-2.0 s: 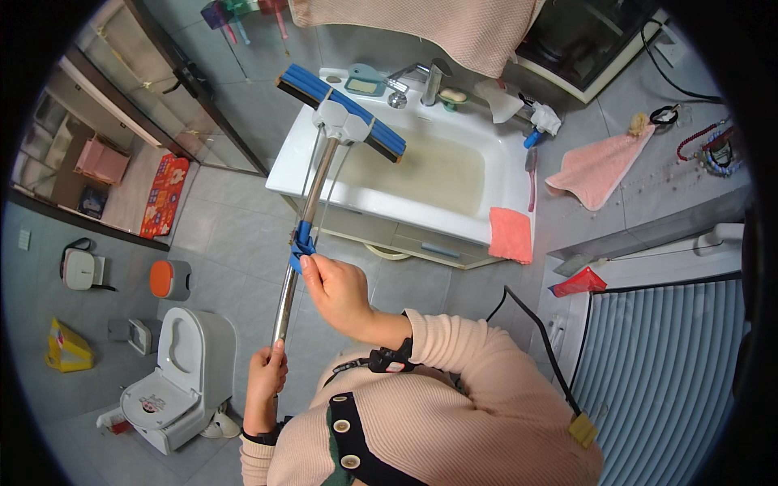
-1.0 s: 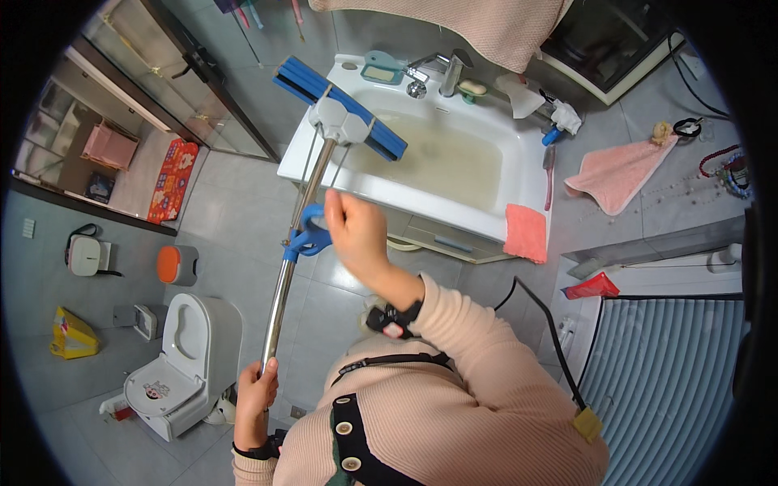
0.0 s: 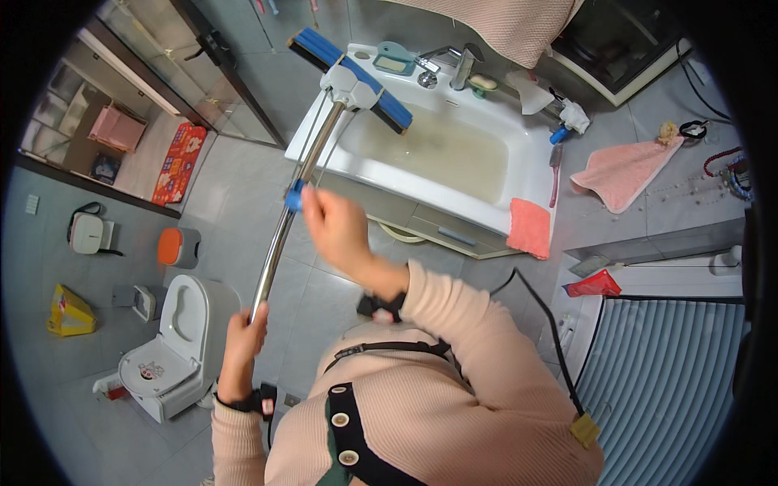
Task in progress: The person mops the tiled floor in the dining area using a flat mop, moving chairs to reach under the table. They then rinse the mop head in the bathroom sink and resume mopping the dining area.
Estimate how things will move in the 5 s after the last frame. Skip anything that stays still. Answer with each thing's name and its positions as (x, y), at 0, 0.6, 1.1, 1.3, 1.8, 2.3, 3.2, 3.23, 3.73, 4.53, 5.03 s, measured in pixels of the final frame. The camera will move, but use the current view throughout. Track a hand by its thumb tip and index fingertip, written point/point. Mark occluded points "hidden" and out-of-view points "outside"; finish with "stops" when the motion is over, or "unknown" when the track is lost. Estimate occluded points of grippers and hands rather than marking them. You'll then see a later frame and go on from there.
blue sponge mop with metal handle: (292, 207) (293, 237) (206, 302) (216, 282) (232, 237) (270, 192) (315, 142) stops
small coral pink cloth: (530, 227) (530, 227) (530, 227) (530, 227) (530, 227) (530, 227) (405, 214) (403, 212) (367, 229) (401, 215) (532, 217)
left hand: (266, 314)/(263, 337) (263, 369)/(269, 388) (182, 450)/(166, 448) (110, 437)/(101, 446) (216, 236)/(213, 238) (284, 221)/(281, 219) (402, 193)/(420, 200) (400, 191)/(421, 197) (357, 195)/(377, 198) (380, 192)/(414, 206) (325, 127)/(299, 124)
right hand: (303, 204)/(312, 229) (345, 167)/(344, 178) (213, 257)/(207, 276) (235, 253)/(223, 276) (399, 234)/(392, 239) (525, 240)/(529, 237) (439, 216)/(439, 206) (428, 214)/(427, 201) (372, 218)/(370, 200) (398, 238)/(404, 211) (518, 223)/(523, 206)

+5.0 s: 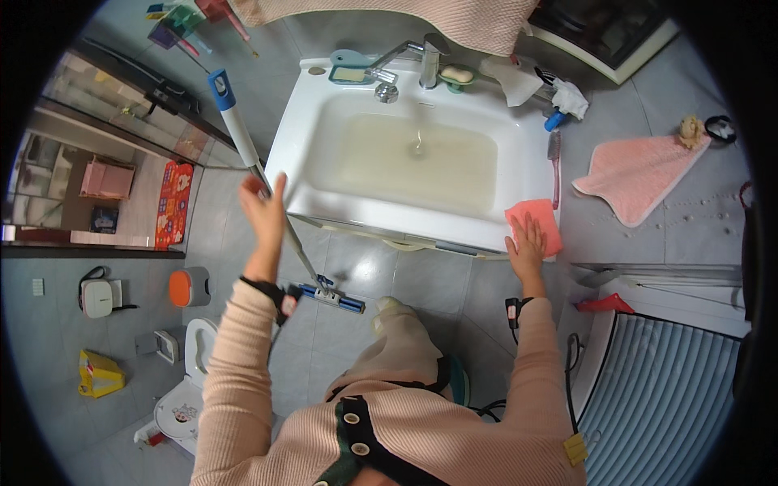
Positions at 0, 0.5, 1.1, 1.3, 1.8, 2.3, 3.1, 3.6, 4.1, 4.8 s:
blue sponge mop with metal handle: (275, 204) (231, 277) (270, 341) (243, 340) (183, 285) (115, 227) (114, 164) (114, 166) (98, 186) (75, 226)
left hand: (282, 177)/(256, 178) (197, 242)/(206, 258) (205, 402)/(195, 389) (168, 398)/(164, 385) (101, 301)/(106, 300) (49, 236)/(60, 237) (78, 201)/(81, 202) (106, 251)/(107, 251) (100, 270)/(100, 270) (93, 290)/(93, 288)
right hand: (518, 235)/(522, 215) (350, 307)/(349, 310) (311, 300)/(313, 302) (289, 307)/(291, 310) (232, 278)/(235, 283) (164, 224)/(166, 229) (114, 166)/(115, 168) (114, 169)/(114, 171) (100, 187)/(99, 191) (76, 231)/(76, 230)

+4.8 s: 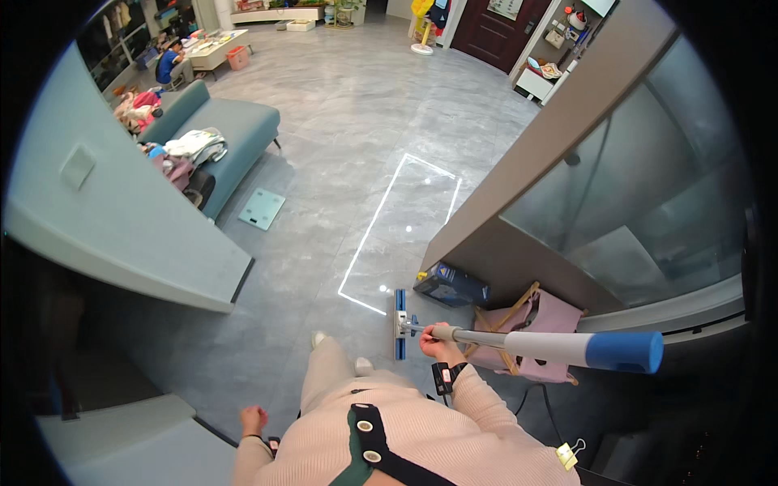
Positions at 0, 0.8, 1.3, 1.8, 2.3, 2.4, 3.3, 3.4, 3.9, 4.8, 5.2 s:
blue sponge mop with metal handle: (452, 334) (414, 201) (441, 154) (452, 71) (486, 73) (498, 80) (522, 108) (520, 112) (545, 148) (530, 135) (557, 162)
left hand: (258, 406)/(261, 409) (279, 141)/(277, 142) (416, 18)/(421, 18) (457, 9)/(462, 7) (494, 20)/(492, 17) (499, 23)/(495, 19) (502, 50)/(497, 45) (500, 53)/(495, 49) (520, 91)/(515, 90) (521, 91)/(516, 87) (532, 106)/(528, 104)
right hand: (438, 321)/(438, 326) (412, 191)/(408, 194) (420, 153)/(418, 153) (445, 123)/(442, 126) (477, 115)/(475, 118) (487, 117)/(484, 119) (510, 125)/(508, 125) (506, 125)/(503, 125) (530, 144)/(529, 146) (530, 113)/(526, 118) (553, 153)/(551, 159)

